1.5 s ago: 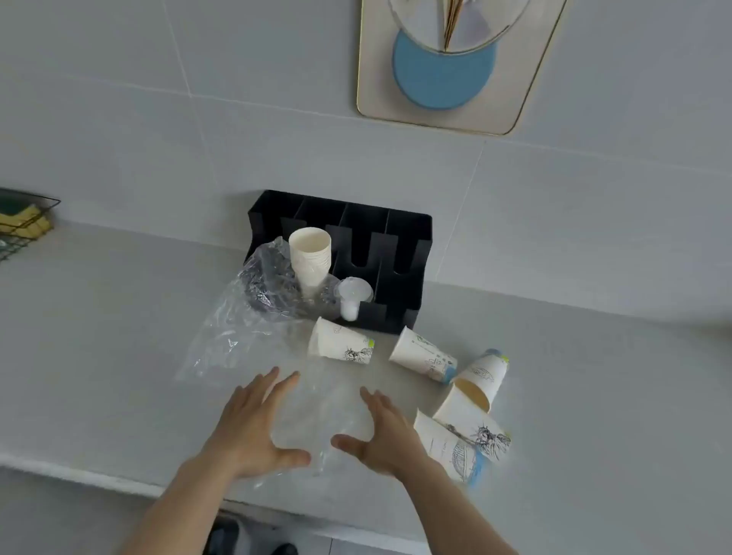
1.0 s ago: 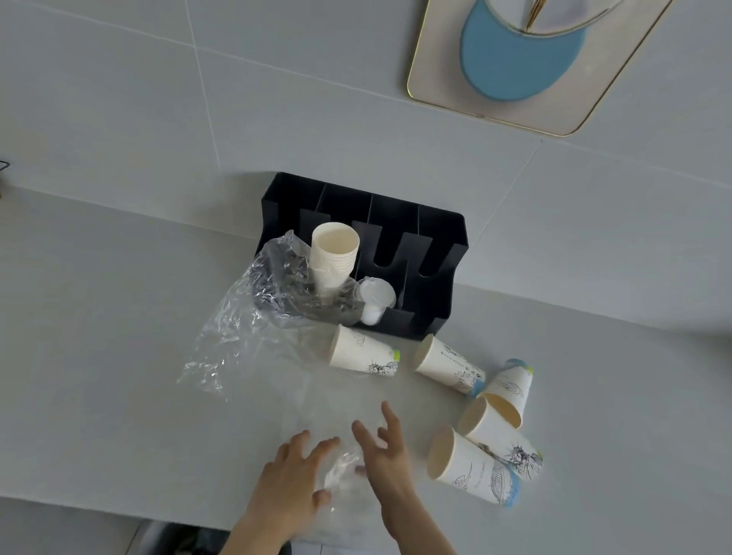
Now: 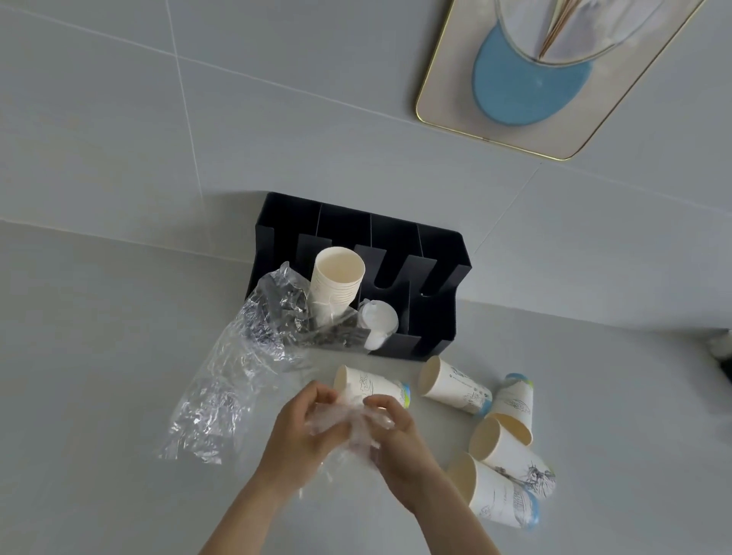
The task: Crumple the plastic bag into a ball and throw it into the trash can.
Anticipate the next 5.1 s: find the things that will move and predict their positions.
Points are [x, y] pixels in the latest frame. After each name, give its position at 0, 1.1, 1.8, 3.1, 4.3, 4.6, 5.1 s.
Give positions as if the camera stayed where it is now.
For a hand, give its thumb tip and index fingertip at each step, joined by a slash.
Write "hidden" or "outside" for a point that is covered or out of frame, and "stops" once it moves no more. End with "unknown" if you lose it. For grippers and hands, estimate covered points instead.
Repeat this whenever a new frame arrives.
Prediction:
small clear plastic bag: [347, 429] [347, 400] [309, 418] [266, 406] outside outside outside
large crinkled clear plastic bag: [246, 357] [274, 418] [309, 414] [272, 387] outside outside outside
left hand: [356, 425]/[342, 410] [258, 438]/[255, 411] [332, 423]/[305, 392] [269, 368]/[255, 360] outside outside outside
right hand: [353, 421]/[354, 411] [340, 407]/[333, 379] [312, 368]/[285, 392] [279, 430]/[274, 412] outside outside outside

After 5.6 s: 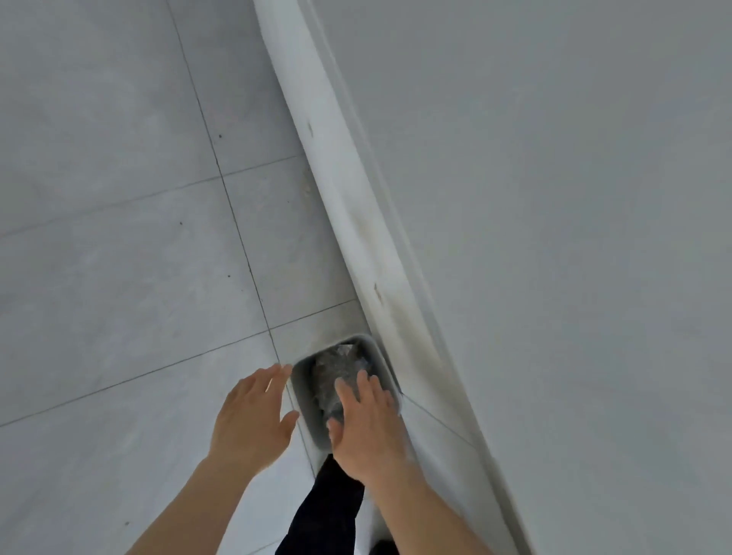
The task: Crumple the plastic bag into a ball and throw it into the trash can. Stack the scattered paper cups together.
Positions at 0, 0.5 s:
left hand: [297, 403]/[286, 356] [394, 237]/[384, 114]
right hand: [331, 413]/[342, 369] [463, 283]/[484, 171]

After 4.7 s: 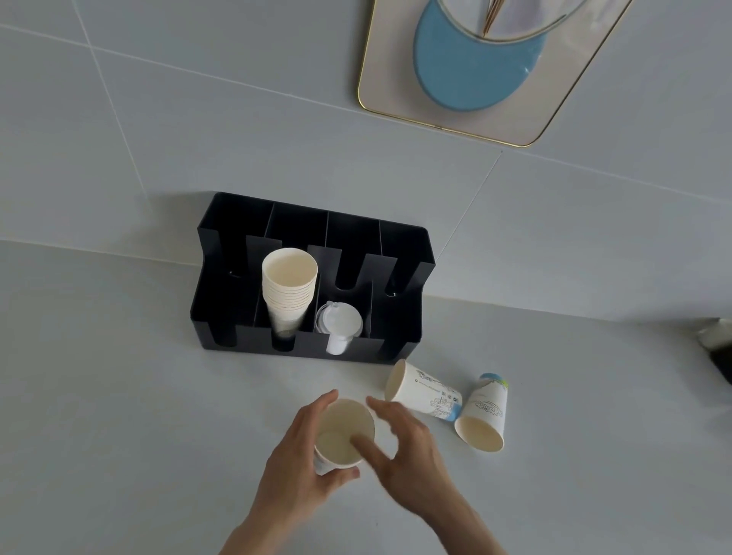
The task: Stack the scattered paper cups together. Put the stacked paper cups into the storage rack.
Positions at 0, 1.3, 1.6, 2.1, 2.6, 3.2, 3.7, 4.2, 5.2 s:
white paper cup with green-blue base: [340, 442] [343, 438] [347, 438] [352, 437] [352, 440] [351, 438] [354, 435] [352, 436] [310, 216]
white paper cup with blue base and lettering: [423, 391] [351, 426] [354, 427] [362, 429] [358, 433] hidden hidden hidden hidden
white printed paper cup with blue base: [484, 412] [484, 412] [484, 412] [509, 420] [415, 390] [358, 429] [356, 429] [354, 428] [313, 183]
left hand: [365, 479]/[337, 396] [364, 473]/[335, 392] [363, 475]/[344, 394] [372, 481]/[349, 399] [374, 475]/[342, 398] [377, 478]/[342, 399] [321, 475]/[304, 438] [334, 407]/[331, 428] [286, 111]/[287, 152]
right hand: [351, 437]/[367, 395] [339, 460]/[375, 382] [348, 454]/[370, 391] [518, 460]/[509, 423] [448, 380]/[452, 364] [381, 422]/[368, 397] [387, 413]/[388, 406] [389, 427]/[382, 437] [359, 144]/[349, 160]

